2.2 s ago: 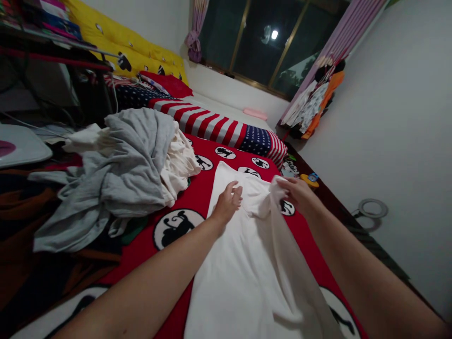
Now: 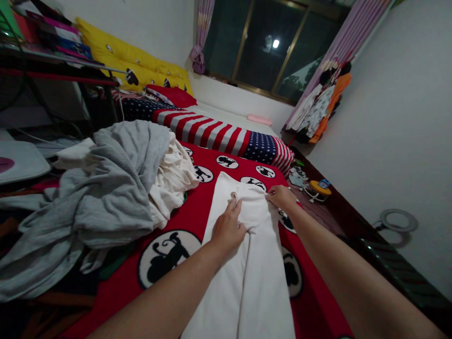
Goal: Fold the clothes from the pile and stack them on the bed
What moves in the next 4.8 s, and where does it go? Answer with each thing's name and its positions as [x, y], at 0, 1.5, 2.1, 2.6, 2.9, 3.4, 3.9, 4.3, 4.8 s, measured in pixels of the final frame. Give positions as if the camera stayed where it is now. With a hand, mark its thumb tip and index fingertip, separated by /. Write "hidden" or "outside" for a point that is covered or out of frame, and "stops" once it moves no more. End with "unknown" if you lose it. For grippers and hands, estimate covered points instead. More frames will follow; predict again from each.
white T-shirt with pink print: [246, 259] [237, 274] [239, 319] [252, 328] [250, 288] [248, 254] [248, 259] stops
left hand: [240, 224]/[241, 200] [242, 222]/[236, 204] [207, 274]/[228, 257] outside unknown
right hand: [268, 194]/[268, 193] [260, 208]/[263, 196] outside/[283, 314] outside unknown

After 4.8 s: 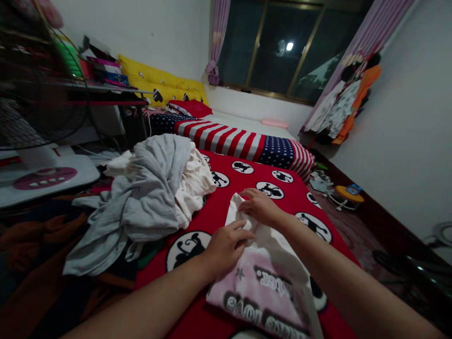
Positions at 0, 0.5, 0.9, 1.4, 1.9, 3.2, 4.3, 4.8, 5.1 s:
white T-shirt with pink print: [265, 264] [261, 263] [264, 261] [260, 258] [265, 256] [261, 260] [317, 209] [295, 185] [285, 174]
left hand: [244, 243]/[256, 239] [243, 242]/[253, 236] [242, 231]/[248, 214] [277, 294]/[290, 271] [279, 295]/[289, 271] [248, 219]/[250, 206] [229, 197]/[233, 193] [232, 197]/[235, 195] [236, 199]/[238, 198]
right hand: [245, 208]/[238, 210] [246, 186]/[245, 188] [300, 212]/[299, 211] [294, 225]/[292, 226] [299, 212]/[299, 215] [296, 247]/[301, 233] [337, 157]/[323, 162] unknown

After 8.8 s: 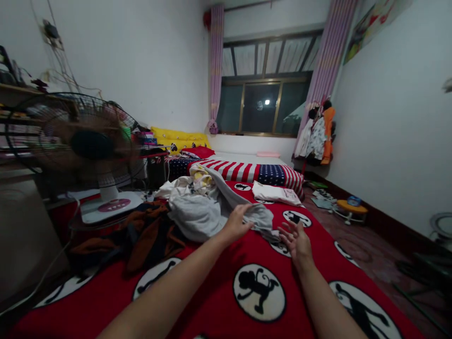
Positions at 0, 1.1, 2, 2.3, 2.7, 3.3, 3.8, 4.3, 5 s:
gray long-sleeved shirt: [219, 212] [239, 242] [259, 243] [263, 240] [260, 239] [270, 238] [243, 219] [247, 219] [254, 221]
cream garment with yellow print: [201, 181] [201, 181] [217, 199] [183, 180] [196, 197] stops
left hand: [253, 224]/[254, 206] [282, 296]/[276, 290] [210, 195]/[216, 186] [169, 149]/[168, 142] [181, 215]/[185, 207] [246, 247]/[248, 242] [194, 207]/[192, 196] [214, 229]/[219, 222] [203, 203]/[203, 198]
right hand: [299, 220]/[288, 221] [258, 236]/[260, 221] [292, 228]/[293, 223] [293, 227]/[298, 223] [288, 223]/[293, 222] [303, 224]/[306, 225] [299, 222]/[301, 223] [276, 235]/[274, 230] [302, 219]/[308, 217]

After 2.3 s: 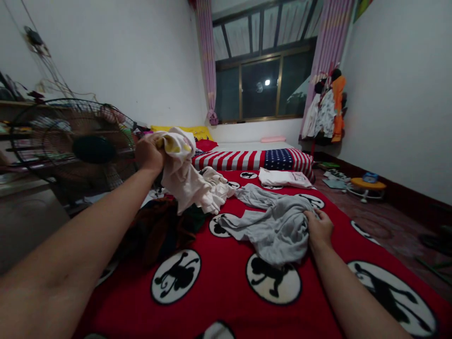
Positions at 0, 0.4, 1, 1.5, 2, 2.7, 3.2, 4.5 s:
gray long-sleeved shirt: [274, 226] [271, 226] [280, 223] [251, 207] [255, 207] [263, 209] [266, 210] [264, 218]
cream garment with yellow print: [185, 174] [201, 190] [196, 192] stops
left hand: [166, 144]/[164, 137] [189, 209]/[192, 201] [256, 234]/[258, 230] [200, 200]/[197, 189] [223, 220]/[227, 212] [208, 195]/[208, 191] [253, 228]/[257, 213] [218, 183]/[218, 184]
right hand: [305, 210]/[310, 206] [299, 208]/[304, 205] [315, 207]/[318, 208] [310, 205]/[313, 206] [287, 221]/[284, 216] [314, 201]/[320, 199] [274, 225]/[270, 208] [327, 196]/[326, 197]

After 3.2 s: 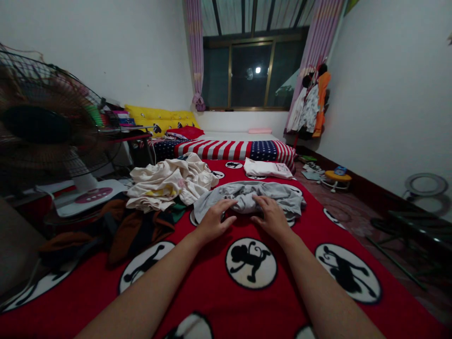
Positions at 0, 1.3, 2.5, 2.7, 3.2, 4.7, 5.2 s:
gray long-sleeved shirt: [249, 200] [246, 208] [249, 202] [258, 210] [266, 226] [245, 219] [241, 216]
left hand: [234, 218]/[239, 203] [199, 171]/[199, 173] [255, 246]/[258, 247] [224, 199]/[225, 193] [242, 235]/[246, 231] [222, 201]/[222, 199] [230, 221]/[238, 220]
right hand: [256, 214]/[253, 198] [307, 186]/[305, 187] [244, 206]/[240, 205] [297, 191]/[283, 188] unknown

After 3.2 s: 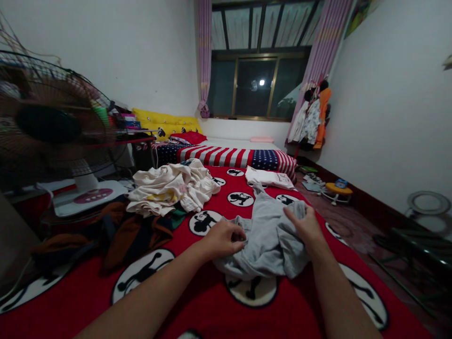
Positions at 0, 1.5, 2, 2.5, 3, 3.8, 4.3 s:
gray long-sleeved shirt: [267, 237] [246, 229] [241, 226] [243, 221] [246, 236] [251, 248] [257, 246]
left hand: [242, 246]/[246, 242] [223, 209]/[223, 207] [231, 230]/[239, 229] [224, 212]/[228, 211] [172, 178]/[182, 180] [205, 205]/[209, 201] [215, 232]/[219, 228]

